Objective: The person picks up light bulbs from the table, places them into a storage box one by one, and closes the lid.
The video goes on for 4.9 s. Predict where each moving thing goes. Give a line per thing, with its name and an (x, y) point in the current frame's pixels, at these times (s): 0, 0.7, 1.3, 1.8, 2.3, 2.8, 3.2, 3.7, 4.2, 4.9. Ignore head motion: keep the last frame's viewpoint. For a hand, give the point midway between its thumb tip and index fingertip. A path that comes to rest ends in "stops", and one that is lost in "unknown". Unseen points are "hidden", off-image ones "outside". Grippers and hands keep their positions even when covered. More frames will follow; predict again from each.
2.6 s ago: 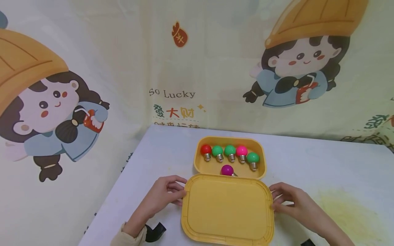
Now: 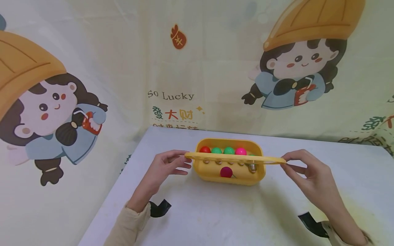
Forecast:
left hand: (187, 158) (190, 155) (190, 156) (189, 155) (193, 154) (195, 150) (195, 150) (195, 151) stops
right hand: (284, 166) (283, 165) (281, 162) (278, 156) (272, 157) (271, 157) (268, 158) (266, 159) stops

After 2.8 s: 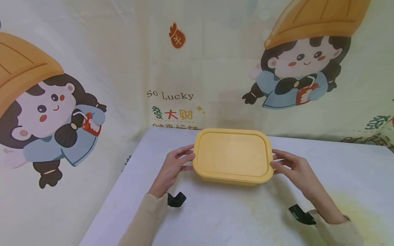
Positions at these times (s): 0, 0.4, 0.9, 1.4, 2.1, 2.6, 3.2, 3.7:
right hand: (272, 158) (269, 159) (267, 160) (267, 160) stops

